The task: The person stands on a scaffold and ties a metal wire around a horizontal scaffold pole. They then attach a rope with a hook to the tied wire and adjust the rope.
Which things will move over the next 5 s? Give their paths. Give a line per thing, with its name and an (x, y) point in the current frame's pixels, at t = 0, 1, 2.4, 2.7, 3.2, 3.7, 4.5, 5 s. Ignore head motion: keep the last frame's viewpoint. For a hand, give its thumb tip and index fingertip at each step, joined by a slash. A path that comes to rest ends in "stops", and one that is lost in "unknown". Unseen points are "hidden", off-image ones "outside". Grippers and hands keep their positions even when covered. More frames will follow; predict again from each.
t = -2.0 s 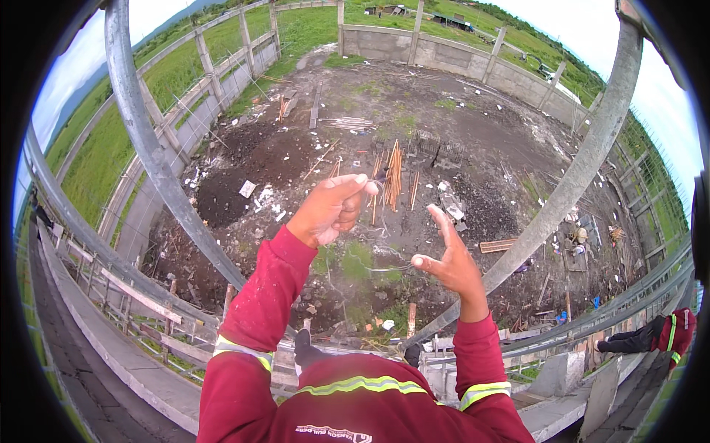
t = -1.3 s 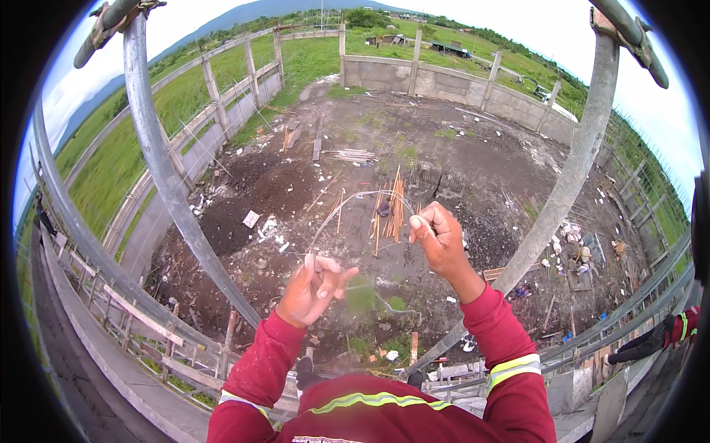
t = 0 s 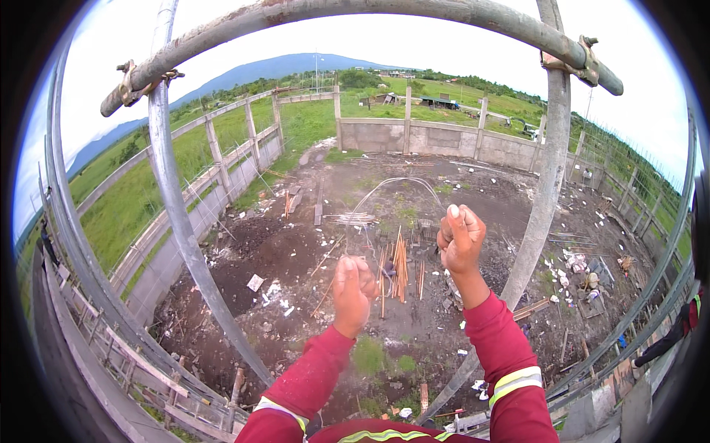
thin grey metal wire: (397, 178) (350, 191) (86, 92) (221, 3) outside outside (344, 26) (337, 37)
left hand: (348, 262)/(362, 269) (292, 246)/(285, 259) (104, 132)/(129, 108) (185, 79)/(203, 84) (264, 2)/(287, 11) (260, 21)/(289, 25) (369, 85)/(338, 61) (375, 68)/(353, 56)
right hand: (462, 203)/(464, 227) (406, 214)/(433, 219) unknown

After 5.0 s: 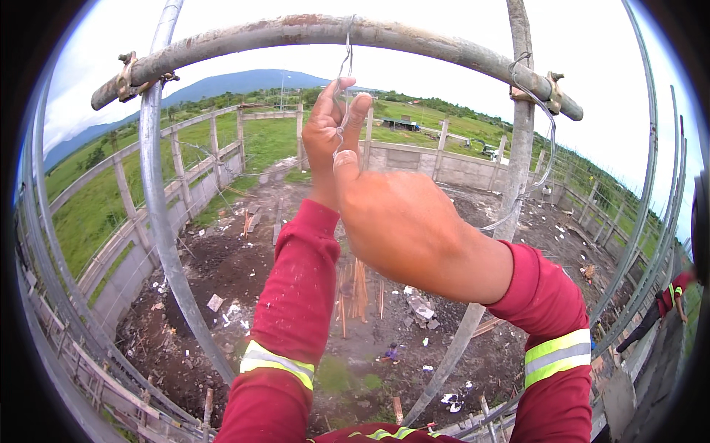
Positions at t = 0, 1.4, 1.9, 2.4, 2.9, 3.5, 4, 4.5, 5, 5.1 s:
thin grey metal wire: (347, 66) (358, 54) (356, 54) (340, 19) (343, 16) (333, 16) (335, 27) (333, 53) (336, 45) (340, 31)
left hand: (374, 97)/(352, 83) (342, 86)/(339, 64) (332, 69)/(343, 47) (338, 44)/(353, 56) (342, 29)/(350, 57) (334, 27)/(339, 54) (333, 39)/(344, 60) (330, 52)/(344, 59) (349, 64)/(341, 61) (344, 56)/(344, 60)
right hand: (365, 209)/(356, 163) (442, 56)/(459, 56) (437, 53)/(467, 53) outside (353, 4)/outside (359, 18)/outside (331, 95)/(328, 90) (340, 158)/(344, 152) (377, 36)/(399, 31) (374, 10)/(409, 2)

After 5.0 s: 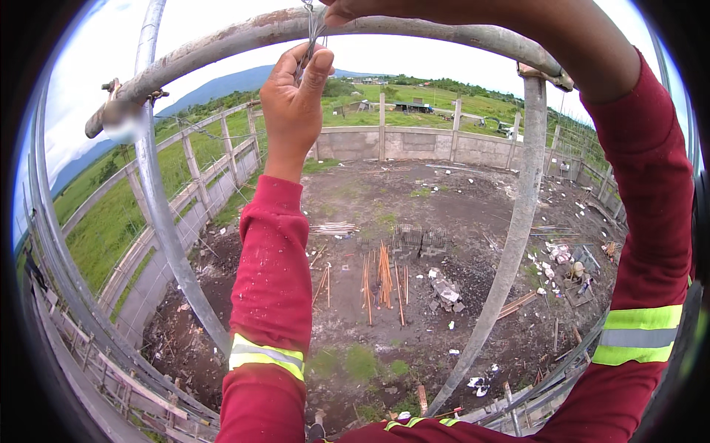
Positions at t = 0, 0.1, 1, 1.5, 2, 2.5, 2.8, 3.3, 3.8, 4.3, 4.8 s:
thin grey metal wire: (311, 39) (313, 23) (313, 9) (316, 23) (320, 50) (328, 46) (319, 46) (308, 18) (313, 19) (338, 13) (346, 12)
left hand: (329, 57)/(325, 54) (322, 49)/(328, 53) (307, 25)/(321, 66) (317, 24)/(327, 55) (316, 37)/(319, 57) (311, 29)/(319, 53) (307, 26)/(317, 50) (307, 28)/(318, 56) (304, 33)/(319, 59) (324, 40)/(341, 63) (330, 34)/(348, 55)
right hand: (348, 23)/(375, 13) outside (378, 19)/outside (326, 62)/(319, 77) (329, 80)/(307, 93) (327, 109)/(337, 94) (337, 157)/(334, 182) (348, 54)/(364, 71) (362, 53)/(378, 63) (348, 16)/(361, 23) (333, 27)/(329, 31)

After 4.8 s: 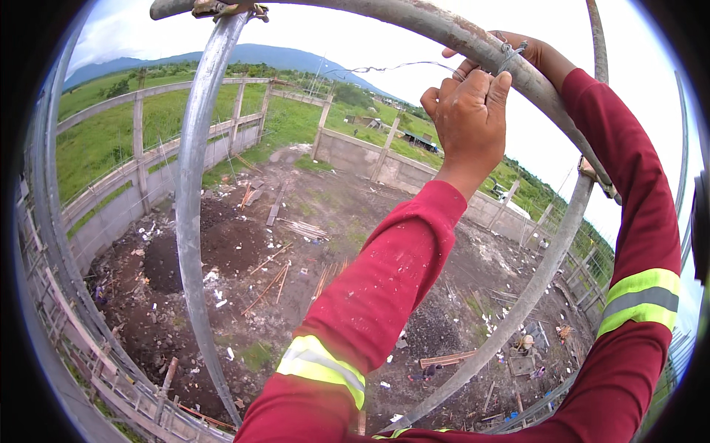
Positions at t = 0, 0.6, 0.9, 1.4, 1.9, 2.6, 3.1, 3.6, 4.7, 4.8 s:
thin grey metal wire: (501, 58) (486, 50) (506, 69) (524, 79) (499, 57) (494, 52) (491, 52) (486, 48) (506, 70) (498, 66)
left hand: (511, 79)/(498, 100) (498, 78)/(473, 98) (494, 79)/(476, 99) (495, 73)/(484, 90) (493, 68)/(474, 95) (495, 63)/(474, 76) (502, 69)/(481, 86) (509, 72)/(468, 73) (512, 101)/(492, 89) (512, 111)/(488, 92)
right hand: (469, 58)/(454, 56) outside outside (511, 170)/(518, 131) (431, 165)/(430, 145) (463, 93)/(488, 81) (484, 28)/(489, 43) (506, 6)/(488, 7) (532, 104)/(509, 93) (524, 92)/(485, 82)

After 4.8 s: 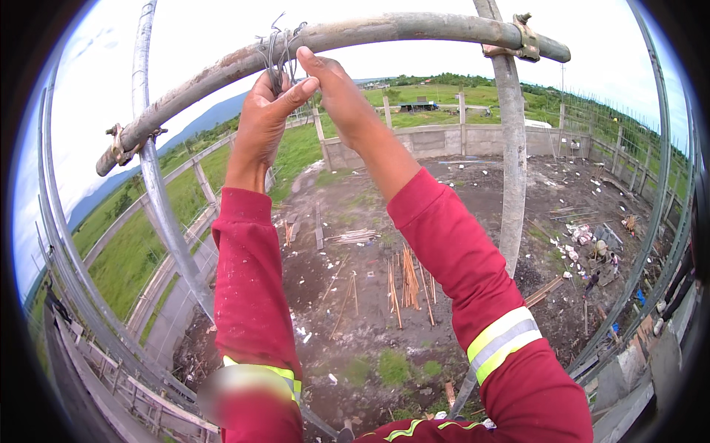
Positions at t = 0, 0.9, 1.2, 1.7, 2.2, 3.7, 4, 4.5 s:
thin grey metal wire: (281, 55) (280, 57) (282, 56) (279, 58) (276, 55) (290, 49) (291, 48) (308, 76)
left hand: (308, 79)/(298, 75) (319, 74)/(298, 84) (313, 83)/(301, 79) (319, 81)/(290, 76) (323, 76)/(290, 75) (300, 64)/(279, 83) (310, 62)/(286, 92) (335, 62)/(335, 92)
right hand: (305, 57)/(304, 63) (332, 53)/(317, 55) (310, 82)/(311, 74) (313, 89)/(301, 92) (285, 63)/(294, 81) (326, 83)/(340, 105) (338, 56)/(354, 71) (291, 87)/(310, 74)

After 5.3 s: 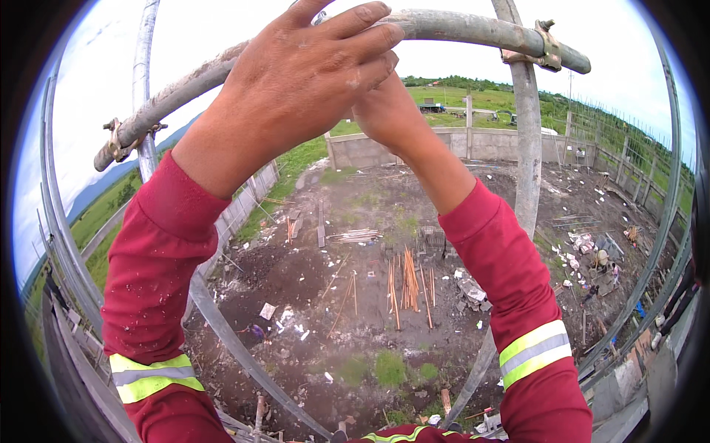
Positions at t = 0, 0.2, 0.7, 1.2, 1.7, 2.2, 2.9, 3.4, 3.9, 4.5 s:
thin grey metal wire: (319, 18) (317, 82) (329, 74) (320, 61) (310, 48) (308, 66) (316, 55) (322, 48) (327, 50) (334, 53)
left hand: (346, 62)/(358, 41) (298, 56)/(310, 43) (319, 52)/(320, 52) (331, 54)/(321, 61) (331, 92)/(312, 86) (350, 73)/(343, 75) (320, 41)/(315, 36) (319, 45)/(316, 68) (312, 68)/(333, 65) (348, 27)/(325, 39)
right hand: (329, 74)/(322, 88) (345, 61)/(323, 83) (335, 37)/(336, 57) (327, 52)/(340, 48) (326, 76)/(317, 91) (328, 74)/(330, 80) (321, 57)/(308, 77) (326, 76)/(326, 93) (337, 65)/(341, 80) (363, 56)/(315, 69)

